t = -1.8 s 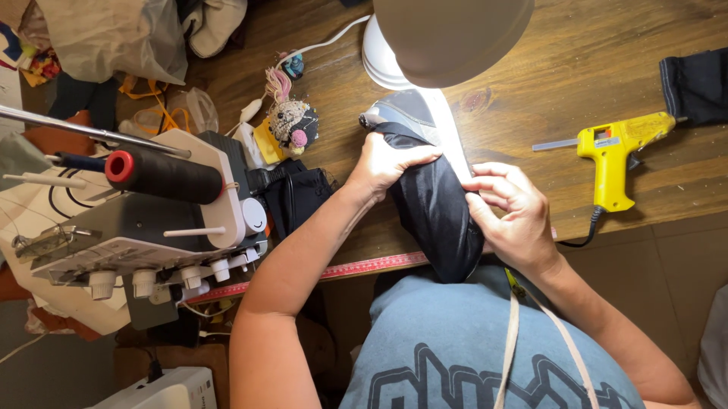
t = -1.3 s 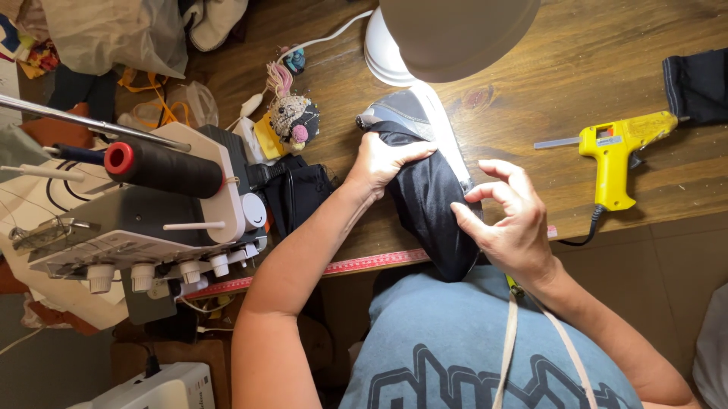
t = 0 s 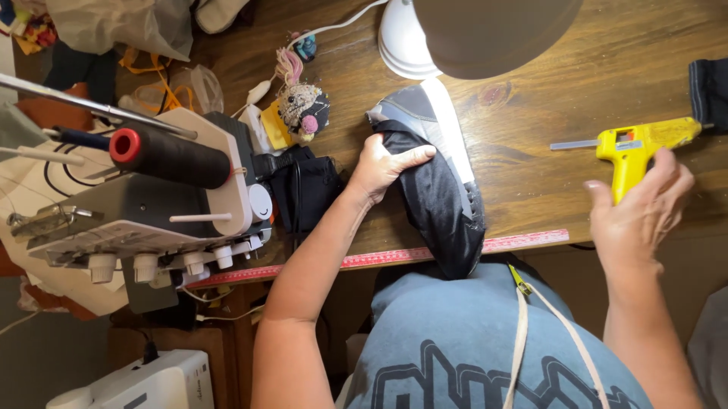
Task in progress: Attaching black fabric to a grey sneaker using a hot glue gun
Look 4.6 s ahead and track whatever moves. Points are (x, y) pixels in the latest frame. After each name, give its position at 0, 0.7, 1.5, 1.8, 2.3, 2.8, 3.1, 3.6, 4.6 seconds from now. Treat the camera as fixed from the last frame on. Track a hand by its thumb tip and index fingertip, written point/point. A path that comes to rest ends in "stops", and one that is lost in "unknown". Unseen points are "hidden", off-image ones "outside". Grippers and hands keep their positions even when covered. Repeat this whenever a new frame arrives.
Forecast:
yellow hot glue gun: (637, 148) (548, 175) (534, 159) (536, 159) (529, 154) (528, 155) (532, 161) (545, 191) (553, 214)
left hand: (432, 152)/(424, 138) (437, 175)/(389, 123) (424, 182)/(421, 183) (423, 186)/(420, 188) (428, 185)/(424, 186) (429, 185)/(426, 186) (430, 184)/(428, 184) (439, 177)/(434, 175) (448, 174)/(442, 174)
right hand: (592, 184)/(661, 152) (549, 219)/(533, 171) (520, 202)/(523, 194) (527, 199)/(546, 207) (513, 181)/(517, 185) (506, 182)/(524, 194) (513, 193)/(525, 201) (527, 221)/(551, 240) (534, 247)/(558, 265)

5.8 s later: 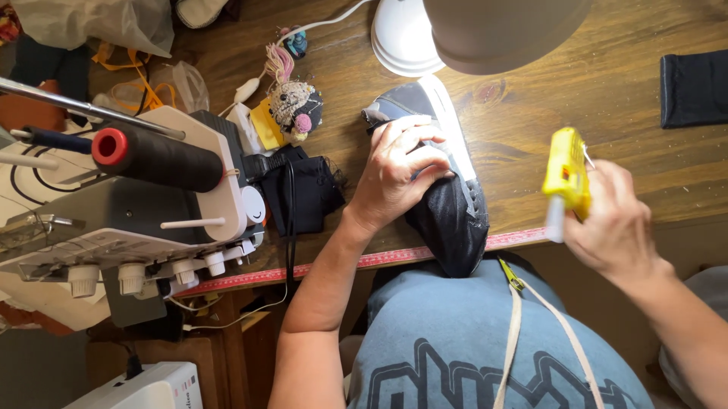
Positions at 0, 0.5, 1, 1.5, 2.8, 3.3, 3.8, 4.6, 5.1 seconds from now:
grey sneaker with black fabric cover: (441, 180) (441, 179) (441, 180) (438, 182) (433, 182) (429, 180) (431, 177) (439, 162) (455, 162)
yellow hot glue gun: (568, 173) (566, 155) (573, 158) stops
left hand: (451, 166)/(442, 166) (454, 169)/(448, 167) (457, 170)/(450, 172) (459, 169)/(452, 169) (454, 155)/(440, 147) (443, 157)/(441, 148) (439, 142)/(423, 143) (439, 172)/(437, 159) (446, 169)/(447, 157)
right hand: (557, 207)/(586, 169) (557, 184)/(596, 146) (526, 176)/(469, 187) (491, 184)/(480, 201) (470, 225)/(468, 192) (463, 224)/(456, 185) (486, 202)/(481, 152) (431, 238)/(451, 163) (444, 253)/(467, 173)

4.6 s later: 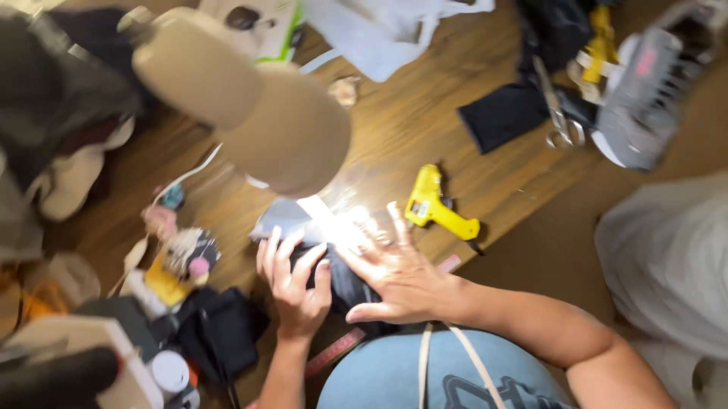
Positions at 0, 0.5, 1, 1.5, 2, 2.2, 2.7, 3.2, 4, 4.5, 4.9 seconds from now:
grey sneaker with black fabric cover: (324, 252) (335, 247) (339, 251) (341, 257) (345, 259) (338, 258) (340, 264) (340, 261) (342, 273) (334, 287) (330, 296)
left hand: (328, 260)/(323, 250) (333, 255)/(333, 242) (342, 270)/(346, 244) (350, 268)/(349, 244) (351, 267)/(345, 239) (346, 266)/(340, 238) (345, 257)/(340, 239) (344, 254)/(339, 238) (328, 275)/(292, 258) (279, 321)/(269, 265) (300, 316)/(269, 262)
right hand: (345, 321)/(335, 248) (357, 332)/(347, 254) (371, 341)/(374, 280) (364, 348)/(376, 282) (361, 340)/(381, 281) (360, 342)/(384, 277) (381, 313)/(386, 289) (379, 313)/(379, 280) (417, 293)/(431, 252) (422, 259)/(424, 251) (420, 237)/(409, 239)

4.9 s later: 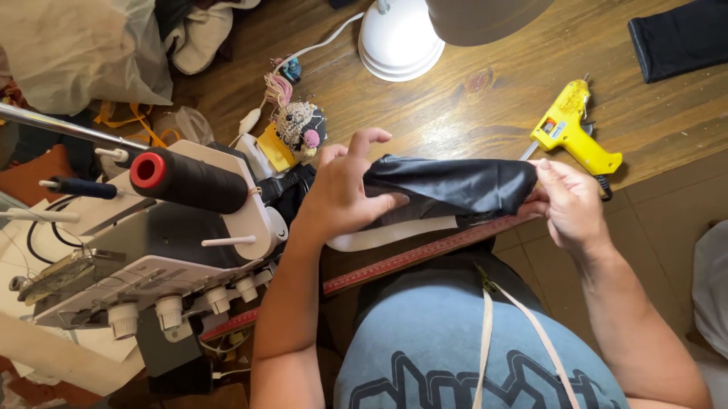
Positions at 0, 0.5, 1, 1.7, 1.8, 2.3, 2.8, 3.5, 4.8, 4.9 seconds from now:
grey sneaker with black fabric cover: (430, 199) (424, 184) (422, 188) (413, 187) (412, 187) (416, 186) (421, 186) (420, 183) (413, 188) (408, 189)
yellow hot glue gun: (568, 126) (568, 126) (568, 126) (568, 126) (568, 126) (568, 126) (568, 126) (568, 126) (619, 149) (589, 198)
left hand: (405, 204)/(387, 144) (404, 184)/(401, 131) (415, 188)/(423, 196) (418, 194)/(418, 201) (416, 198)/(419, 202) (456, 206)/(445, 182) (449, 178)/(450, 167) (446, 197)/(447, 195) (395, 187)/(405, 163) (392, 181)/(398, 156)
right hand: (540, 164)/(523, 167) (488, 187)/(490, 160) (481, 195)/(466, 190) (479, 194)/(471, 187) (486, 193)/(475, 181) (485, 181)/(480, 174) (480, 178)/(474, 166) (489, 189)/(474, 185) (605, 187)/(614, 208) (569, 243)/(569, 213)

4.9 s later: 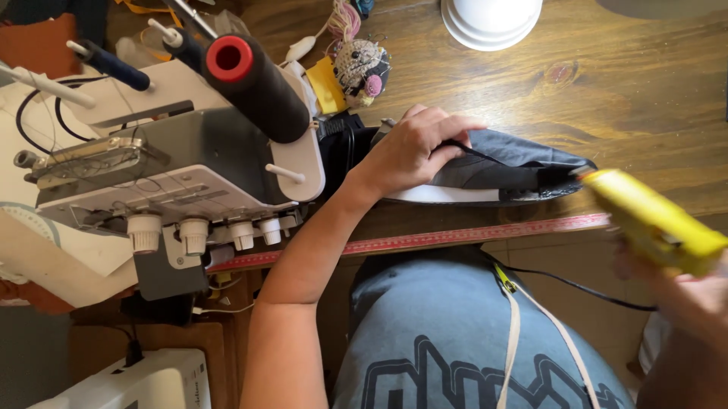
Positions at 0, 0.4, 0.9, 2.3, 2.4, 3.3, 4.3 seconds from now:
grey sneaker with black fabric cover: (480, 166) (466, 165) (457, 167) stops
yellow hot glue gun: (657, 222) (553, 192) (544, 164) (592, 173) (578, 169) (626, 180) (627, 180)
left hand: (461, 153)/(485, 127) (470, 139)/(480, 114) (461, 129)/(465, 131) (460, 131)/(467, 123) (460, 132)/(467, 124) (461, 136)/(466, 130) (459, 137)/(464, 132)
right hand: (616, 261)/(625, 232) (547, 220)/(562, 254) (539, 183)/(565, 236) (575, 189)/(583, 218) (565, 187)/(577, 221) (604, 194)/(613, 217) (605, 193)/(614, 220)

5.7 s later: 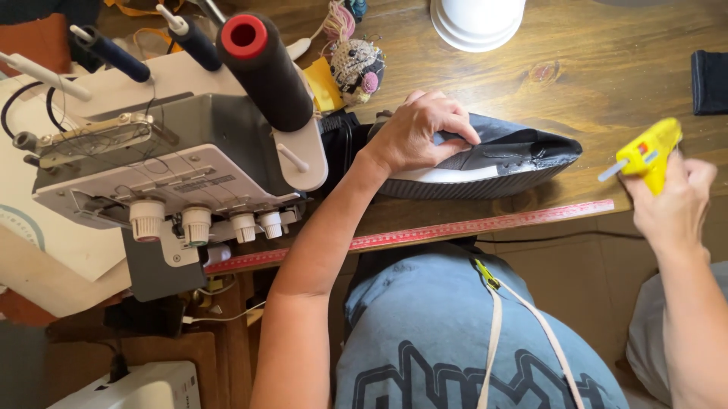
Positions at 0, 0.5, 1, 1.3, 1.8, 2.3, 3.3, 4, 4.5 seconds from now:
grey sneaker with black fabric cover: (472, 155) (479, 157) (476, 154) (474, 154) (477, 154) (480, 153) (480, 151) (484, 148) (488, 144)
yellow hot glue gun: (651, 153) (651, 135) stops
left hand: (469, 149)/(476, 146) (470, 156)/(471, 157) (470, 156)/(470, 163) (466, 153)/(478, 166) (467, 154)/(472, 156) (493, 164)/(488, 146) (508, 167)/(530, 164) (555, 177)/(551, 167) (548, 166)/(550, 166)
right hand: (623, 174)/(662, 149) (564, 167)/(557, 136) (551, 179)/(536, 165) (550, 175)/(533, 165) (507, 161)/(523, 154) (541, 160)/(549, 148) (549, 173)/(550, 163) (582, 160)/(576, 155) (591, 154)/(592, 144)

